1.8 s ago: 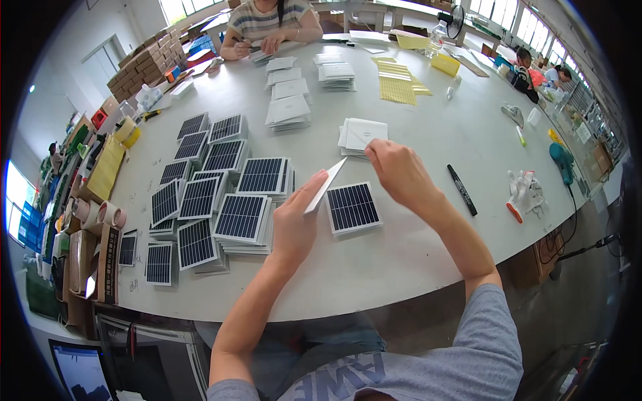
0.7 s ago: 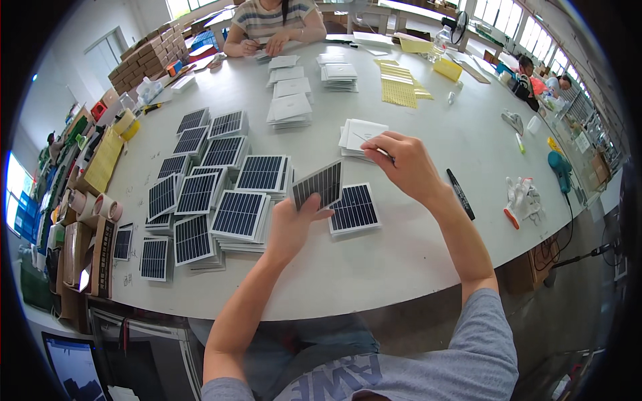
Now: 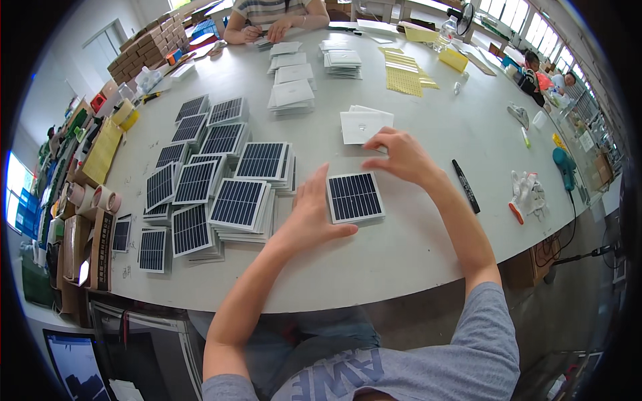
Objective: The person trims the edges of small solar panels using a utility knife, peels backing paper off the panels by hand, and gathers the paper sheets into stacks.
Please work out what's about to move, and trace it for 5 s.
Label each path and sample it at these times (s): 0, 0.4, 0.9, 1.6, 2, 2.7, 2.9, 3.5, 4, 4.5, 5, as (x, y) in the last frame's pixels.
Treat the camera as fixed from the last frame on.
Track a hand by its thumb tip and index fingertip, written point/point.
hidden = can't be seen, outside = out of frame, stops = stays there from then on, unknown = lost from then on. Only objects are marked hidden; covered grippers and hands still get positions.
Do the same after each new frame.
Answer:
blue utility knife: (384, 149) (405, 129) (358, 181) (401, 131) (368, 171) (422, 144) (404, 157) (380, 217) (402, 240) (397, 258) (386, 227)
small solar panel: (365, 127) (368, 147) (340, 195) (352, 212) stops
small solar panel: hidden hidden (333, 144) (337, 123) (250, 133) (371, 123) (348, 163) (353, 169) (338, 163) (348, 160) (314, 173)
left hand: (349, 221)/(324, 162) (345, 240)/(328, 165) (197, 256)/(270, 206) (196, 344)/(261, 277) (209, 397)/(256, 358) (348, 212)/(329, 159) (351, 194)/(351, 173) (321, 192)/(339, 163) (329, 180)/(332, 163) (325, 183)/(343, 157) (307, 173)/(317, 168)
right hand: (372, 165)/(373, 149) (380, 155)/(382, 141) (364, 208)/(356, 176) (390, 128)/(396, 128) (359, 199)/(350, 167) (389, 137)/(392, 141) (373, 148)/(376, 154) (350, 161)/(365, 211) (337, 213)/(367, 248) (319, 243)/(352, 263) (375, 138)/(378, 142)

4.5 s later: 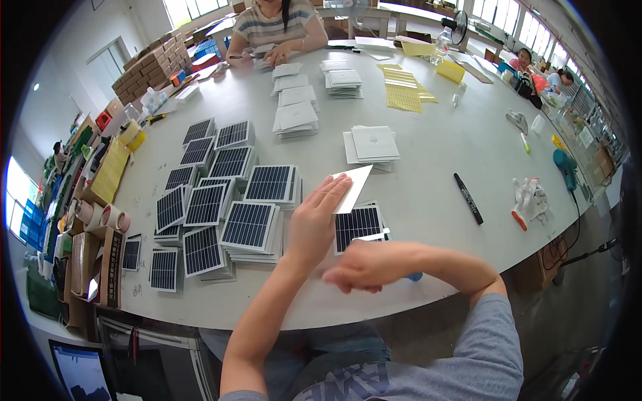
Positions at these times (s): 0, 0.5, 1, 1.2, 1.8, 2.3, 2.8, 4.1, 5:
blue utility knife: (401, 274) (390, 244) (379, 218) (375, 208) (394, 171) (402, 167) (382, 175) (395, 183) (386, 165)
small solar panel: (350, 188) (322, 200) (332, 195) (340, 193) (342, 198) (334, 207) (336, 198) (349, 196) (331, 210)
left hand: (330, 205)/(346, 180) (312, 196)/(321, 190) (334, 201)/(340, 191) (334, 207)/(337, 186) (332, 208)/(335, 190) (322, 196)/(335, 193) (336, 205)/(332, 185) (347, 201)/(326, 176) (311, 194)/(309, 179)
right hand: (326, 263)/(358, 281) (375, 159)/(379, 163) (382, 161)/(385, 162) (364, 201)/(370, 201) (379, 165)/(380, 166) (371, 141)/(380, 157) (357, 181)/(355, 168) (359, 172)/(366, 181) (369, 159)/(366, 154)

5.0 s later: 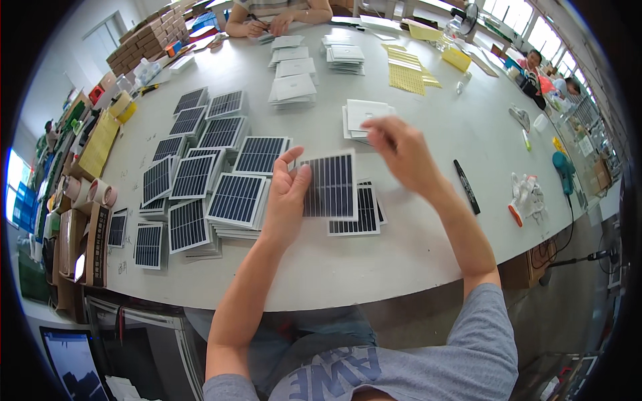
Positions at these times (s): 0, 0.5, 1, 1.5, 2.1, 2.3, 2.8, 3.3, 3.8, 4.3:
blue utility knife: (389, 142) hidden hidden hidden hidden (395, 186) (384, 162) (400, 127) (404, 139) (393, 156)
small solar panel: (356, 215) (356, 215) (356, 215) (356, 215) (356, 215) (356, 215) (356, 215) (356, 215) (347, 202) (330, 173)
small solar panel: (328, 185) (355, 213) (319, 185) (334, 178) (333, 175) (322, 185) (337, 196) (373, 118) stops
left hand: (307, 167)/(305, 152) (348, 190)/(345, 167) (305, 167)/(317, 166) (337, 185)/(342, 166) (328, 183)/(332, 165) (313, 175)/(322, 170) (282, 157)/(337, 168) (342, 234)/(331, 182) (334, 195)/(334, 179) (326, 182)/(336, 172)
right hand: (372, 134)/(369, 129) (369, 143)/(371, 139) (364, 145)/(361, 142) (380, 141)/(383, 147) (373, 152)/(383, 164) (357, 146)/(365, 176) (355, 157)/(359, 155) (390, 126)/(393, 126) (378, 126)/(380, 126) (369, 125)/(373, 152)

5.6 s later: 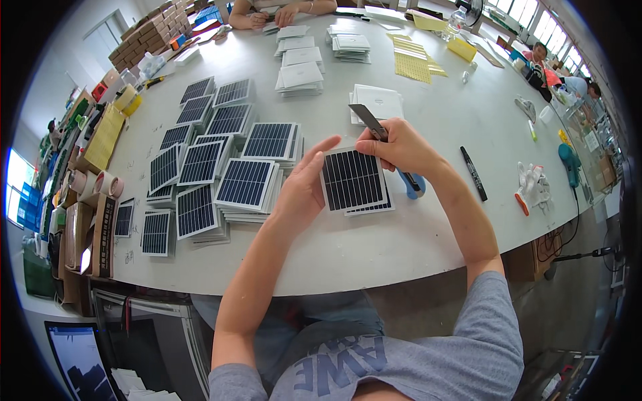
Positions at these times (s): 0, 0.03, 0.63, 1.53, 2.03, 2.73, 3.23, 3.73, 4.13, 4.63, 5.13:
blue utility knife: (390, 151) (390, 151) (407, 110) (360, 186) (367, 195) (377, 208) (380, 205) (384, 180) (400, 144) (378, 129) (402, 143)
small solar panel: (369, 208) (369, 208) (369, 208) (316, 163) (319, 165) (327, 171) (329, 171) (315, 162) (310, 152) (336, 155) (340, 170)
small solar panel: (354, 179) (354, 179) (376, 96) (377, 102) stops
left hand: (313, 149)/(338, 144) (317, 150)/(339, 143) (356, 216)/(338, 160) (302, 150)/(304, 138) (313, 155)/(313, 139) (322, 159)/(328, 143) (323, 154)/(319, 139) (311, 148)/(305, 139) (312, 155)/(319, 145) (323, 169)/(332, 144) (305, 152)/(336, 156)
right hand: (355, 145)/(361, 151) (356, 145)/(363, 152) (392, 105)/(398, 102) (342, 182)/(335, 169) (358, 154)/(363, 150) (332, 188)/(360, 220) (337, 184)/(359, 220) (350, 183)/(370, 189) (369, 137)/(385, 147) (374, 138)/(382, 143) (372, 118)/(371, 130)

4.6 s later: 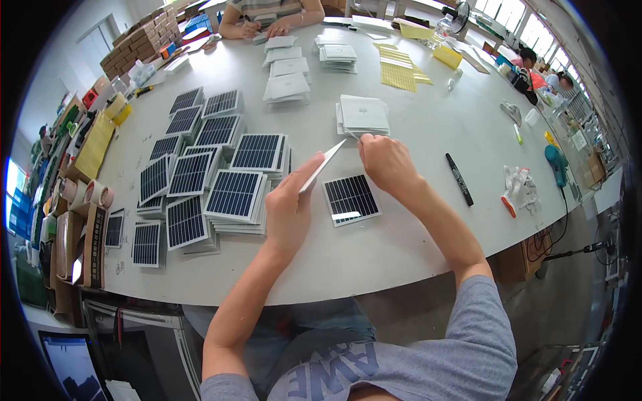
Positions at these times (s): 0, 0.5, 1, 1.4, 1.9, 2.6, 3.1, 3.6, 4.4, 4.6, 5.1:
blue utility knife: (363, 140) (387, 154) (395, 122) (390, 121) (387, 130) (382, 147) (377, 162) (363, 224) (354, 145) (384, 170) (370, 226)
small solar panel: (323, 166) (326, 181) (348, 128) (361, 111) stops
small solar panel: (351, 198) (351, 198) (351, 198) (351, 198) (315, 180) (321, 191) (327, 183) (323, 168) (327, 177) (319, 170) (323, 180)
left hand: (311, 181)/(319, 156) (293, 164)/(322, 167) (327, 181)/(304, 156) (340, 224)/(326, 176) (293, 166)/(304, 160) (320, 180)/(314, 165) (328, 185)/(341, 178) (316, 188)/(324, 158) (314, 185)/(329, 160) (320, 184)/(323, 159) (311, 171)/(324, 159)
right hand: (360, 149)/(368, 154) (358, 130)/(356, 141) (369, 118)/(371, 116) (378, 120)/(380, 116) (352, 144)/(353, 142) (355, 127)/(357, 136) (344, 149)/(348, 160) (314, 186)/(335, 229) (353, 160)/(363, 167) (355, 135)/(364, 159) (325, 200)/(341, 239)

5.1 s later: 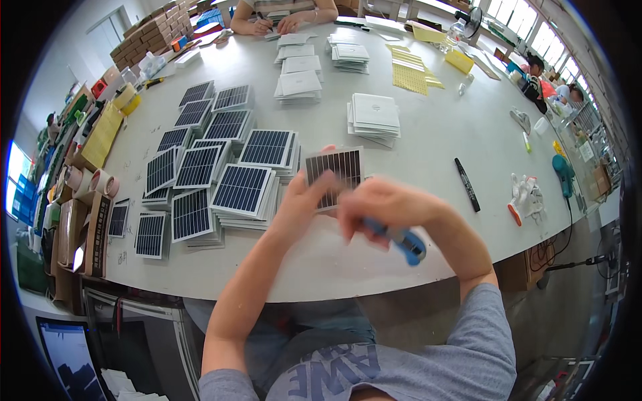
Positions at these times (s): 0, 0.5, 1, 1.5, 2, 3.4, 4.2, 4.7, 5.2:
blue utility knife: (380, 227) (384, 162) (417, 130) (402, 149) (395, 168) (390, 145) hidden hidden (392, 164)
small solar panel: (334, 177) (347, 186) (376, 108) stops
small solar panel: (365, 201) (365, 201) (365, 201) (356, 190) (337, 168) (328, 170) (322, 177) (335, 193) (321, 184)
left hand: (323, 168)/(336, 156) (293, 153)/(353, 171) (348, 228)/(334, 176) (334, 189)/(328, 166) (333, 179)/(338, 157) (329, 178)/(331, 161) (305, 163)/(331, 164) (339, 185)/(349, 186) (321, 171)/(331, 174)
right hand: (336, 199)/(349, 238) (360, 156)/(360, 145) (392, 120)/(392, 120) (373, 145)/(377, 147) (374, 119)/(374, 163) (376, 135)/(384, 146) (372, 138)/(373, 140) (369, 132)/(372, 137) (365, 130)/(361, 155)

